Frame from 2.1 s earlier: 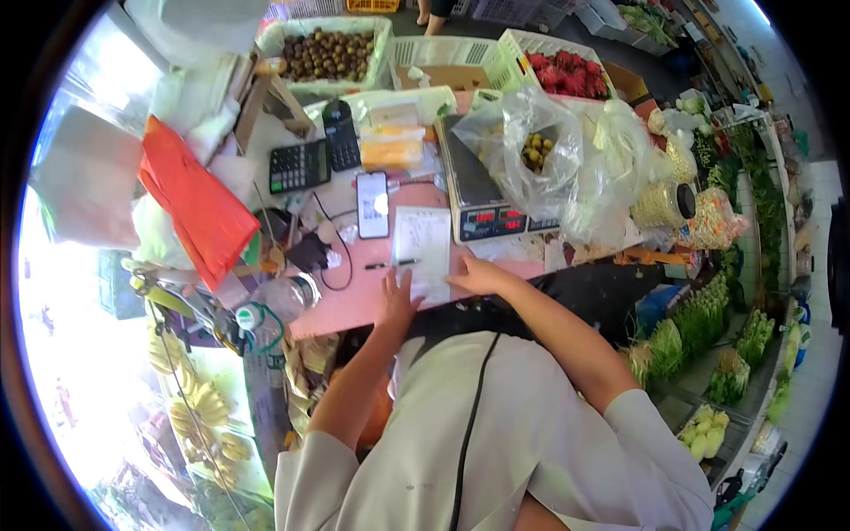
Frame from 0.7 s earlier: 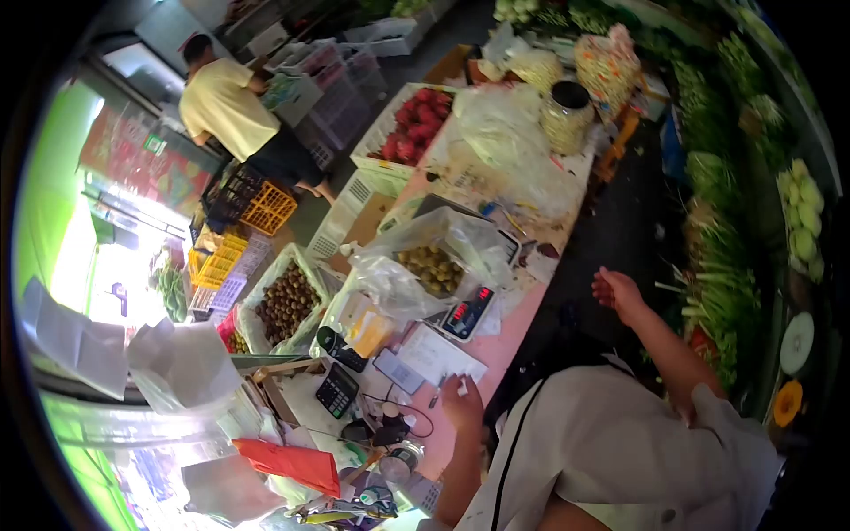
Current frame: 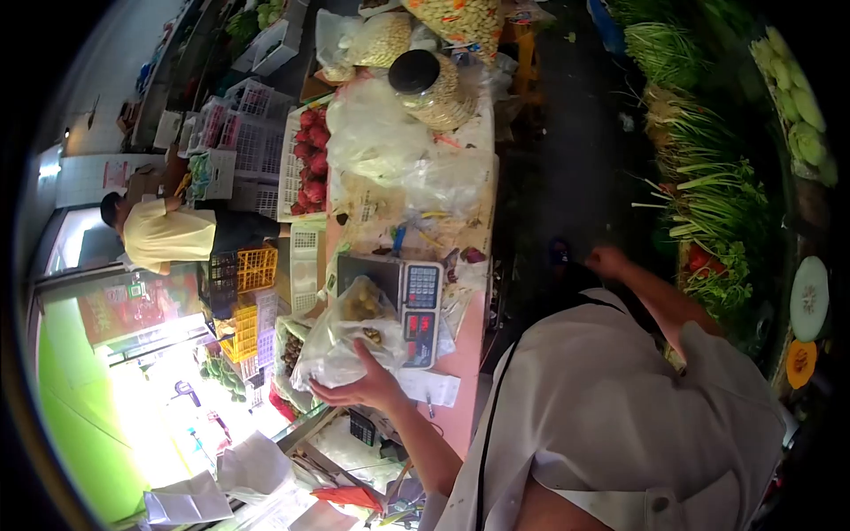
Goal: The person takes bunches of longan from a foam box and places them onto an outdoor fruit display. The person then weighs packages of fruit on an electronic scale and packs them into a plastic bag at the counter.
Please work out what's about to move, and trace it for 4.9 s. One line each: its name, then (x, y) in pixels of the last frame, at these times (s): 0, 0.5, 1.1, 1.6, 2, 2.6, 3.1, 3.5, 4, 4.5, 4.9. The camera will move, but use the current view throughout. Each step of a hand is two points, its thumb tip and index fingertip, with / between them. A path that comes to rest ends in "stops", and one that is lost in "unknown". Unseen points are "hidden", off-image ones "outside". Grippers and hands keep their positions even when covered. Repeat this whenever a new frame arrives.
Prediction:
left hand: (355, 343)/(311, 381) (474, 234)/(464, 229) (578, 63)/(576, 60) unknown
right hand: (584, 263)/(590, 260) (590, 181)/(588, 181) unknown

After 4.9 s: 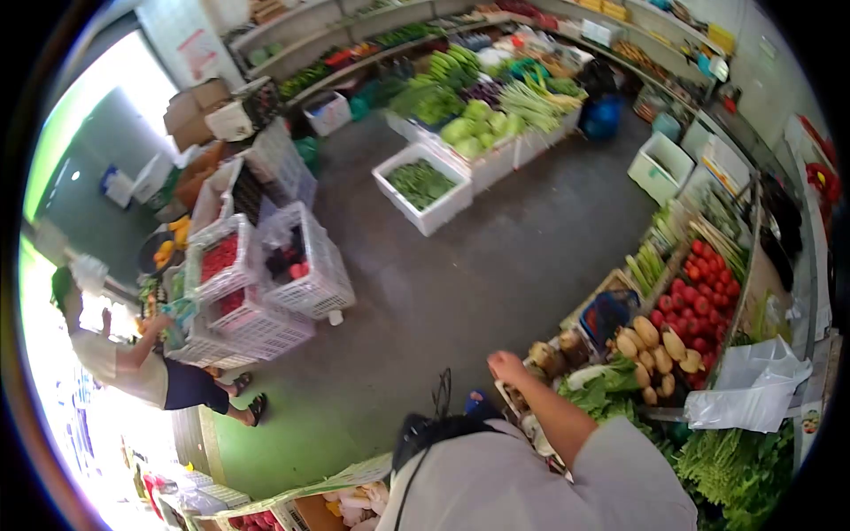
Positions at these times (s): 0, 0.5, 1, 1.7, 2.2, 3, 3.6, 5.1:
plain white foam lid: (728, 165) (728, 165) (728, 165) (728, 165) (728, 165) (728, 165) (728, 162) (746, 149)
foam lid with orange tape: hidden hidden hidden (709, 159) (709, 159) hidden hidden (742, 182)
left hand: (391, 495)/(388, 494) (238, 334)/(215, 339) (462, 211)/(464, 212) (497, 162)/(492, 164) (587, 93)/(586, 96) (628, 102)/(626, 103) (648, 100)/(646, 102) (742, 137)/(741, 143)
right hand: (490, 360)/(492, 366) (534, 342)/(538, 346) (533, 317)/(530, 322) (620, 205)/(620, 211) (619, 193)/(617, 198) (702, 156)/(699, 159) (712, 158)/(705, 162) (722, 164)/(724, 169)

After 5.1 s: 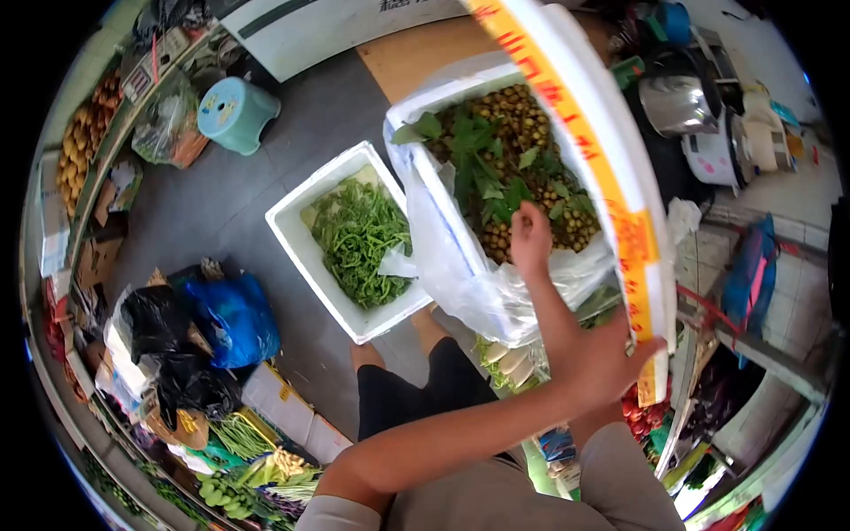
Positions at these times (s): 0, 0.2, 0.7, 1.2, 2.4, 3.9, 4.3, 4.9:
plain white foam lid: (624, 153) (636, 128) (633, 108) (649, 126) (645, 145) (651, 180) (665, 160) (654, 162)
foam lid with orange tape: (595, 173) (625, 165) (627, 157) (631, 176) (629, 189) (628, 212) (640, 195) (606, 188)
large bunch of longan: (511, 146) (511, 146) (500, 138) (506, 138) (491, 187) (330, 345) (349, 338) (374, 298)
bunch of longan: hidden hidden hidden hidden (480, 122) (464, 151) (513, 147) (518, 222)
left hand: (657, 341)/(643, 315) (657, 325)/(635, 305) (661, 321)/(646, 304) (540, 346)/(528, 295) (535, 256)/(525, 271) (359, 408)/(359, 404) (376, 407)/(376, 403) (411, 366)/(409, 362)
right hand: (515, 213)/(523, 204) (517, 169)/(548, 161) (516, 159)/(537, 168) (528, 161)/(546, 161) (507, 263)/(501, 272) (468, 196)/(479, 195) (530, 181)/(537, 186) (507, 289)/(520, 288)

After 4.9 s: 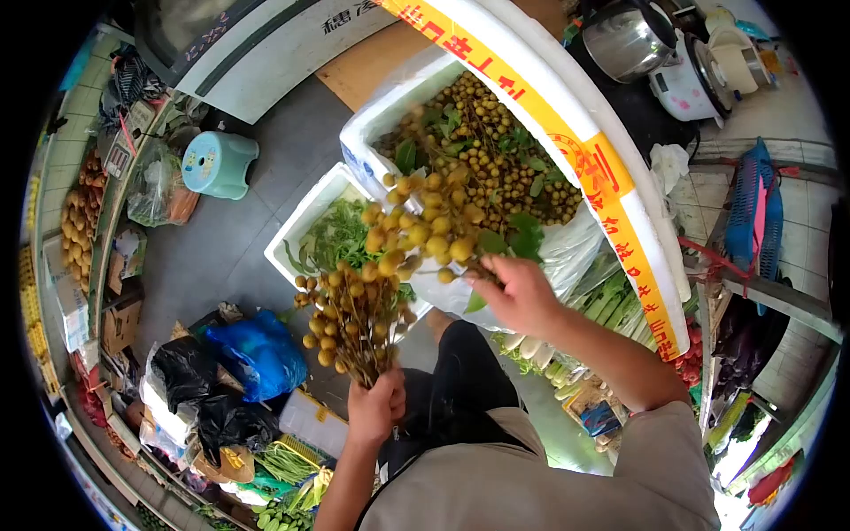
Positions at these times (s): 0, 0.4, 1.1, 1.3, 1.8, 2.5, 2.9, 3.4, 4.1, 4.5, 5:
plain white foam lid: (598, 113) (587, 149) (633, 142) (632, 145) (634, 147) (599, 96) (589, 80) (593, 100) (568, 129) stops
foam lid with orange tape: (578, 153) (534, 176) (588, 145) (584, 144) (593, 148) (576, 132) (571, 123) (574, 131) (502, 203) (482, 221) (466, 222)
large bunch of longan: (352, 315) (392, 286) (423, 285) (413, 284) (374, 304) (308, 379) (305, 384) (290, 346) (391, 304) (371, 311) (344, 304)
leafy bunch of longan: hidden hidden hidden hidden (423, 147) (423, 147) (448, 178) (465, 189) hidden hidden hidden
left hand: (396, 372)/(396, 368) (440, 340)/(429, 331) (451, 342)/(446, 344) (445, 342)/(441, 343) (395, 361)/(395, 365) (328, 416)/(333, 421) (324, 418)/(329, 421) (319, 380)/(329, 388) (411, 325)/(434, 348) (381, 340)/(409, 341) (363, 351)/(371, 339)
right hand: (470, 283)/(486, 279) (431, 363)/(434, 339) (483, 256)/(530, 270) (487, 268)/(522, 271) (538, 242)/(539, 254) (422, 161)/(435, 144) (436, 162)/(450, 153) (501, 177)/(508, 168) (437, 363)/(428, 349) (406, 391)/(387, 366) (500, 333)/(494, 298)

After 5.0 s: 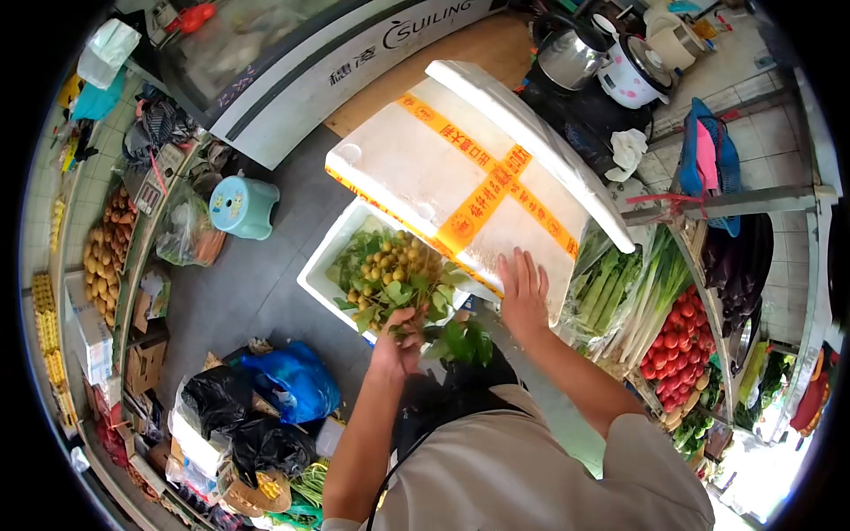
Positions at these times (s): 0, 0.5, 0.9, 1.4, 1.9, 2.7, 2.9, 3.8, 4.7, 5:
plain white foam lid: (538, 139) (538, 139) (538, 139) (538, 139) (538, 139) (521, 149) (495, 180) stops
foam lid with orange tape: (475, 202) (480, 187) (482, 186) (488, 200) (451, 238) stops
large bunch of longan: (392, 276) (335, 318) (300, 367) (321, 363) (327, 371) (349, 358) (348, 357) (305, 327) (445, 452) (494, 493)
left hand: (410, 311)/(414, 305) (329, 354)/(333, 349) (300, 390)/(302, 387) (299, 393)/(302, 395) (302, 394)/(309, 392) (321, 382)/(326, 382) (318, 382)/(322, 382) (279, 332)/(280, 335) (426, 454)/(427, 454) (485, 499)/(485, 497)
right hand: (516, 290)/(505, 256) (501, 271)/(489, 239) (503, 281)/(493, 248) (503, 293)/(497, 263) (502, 262)/(523, 227) (569, 238)/(578, 213) (522, 269)/(526, 241) (464, 413)/(487, 394) (410, 517)/(418, 502) outside

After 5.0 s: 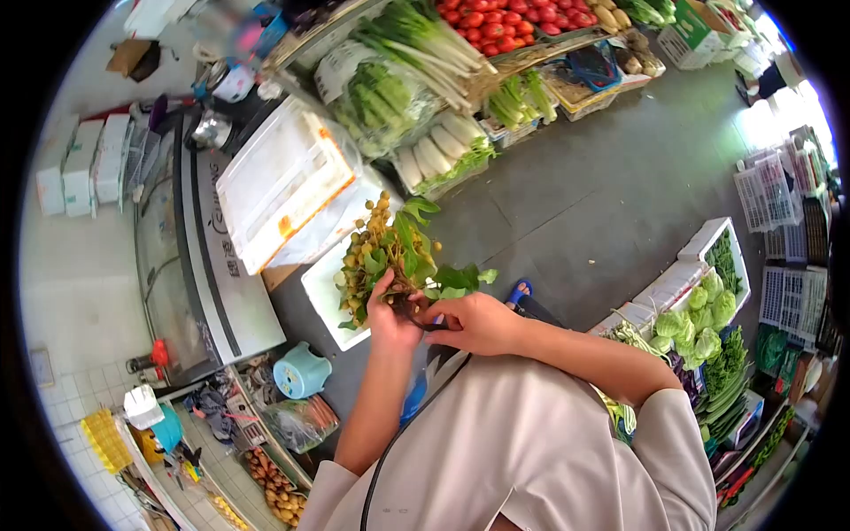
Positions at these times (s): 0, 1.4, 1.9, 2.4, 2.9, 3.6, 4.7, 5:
large bunch of longan: (385, 255) (704, 70) (730, 67) (743, 61) (757, 54) (762, 47) hidden hidden
left hand: (391, 268)/(397, 267) (695, 61)/(698, 64) (723, 53)/(725, 59) (742, 59)/(741, 61) (754, 48)/(754, 50) (760, 45)/(760, 45) unknown
right hand: (434, 342)/(435, 328) (747, 213)/(744, 212) (764, 190)/(761, 193) (766, 184)/(764, 189) (756, 164)/(755, 168) (781, 134)/(780, 137) unknown

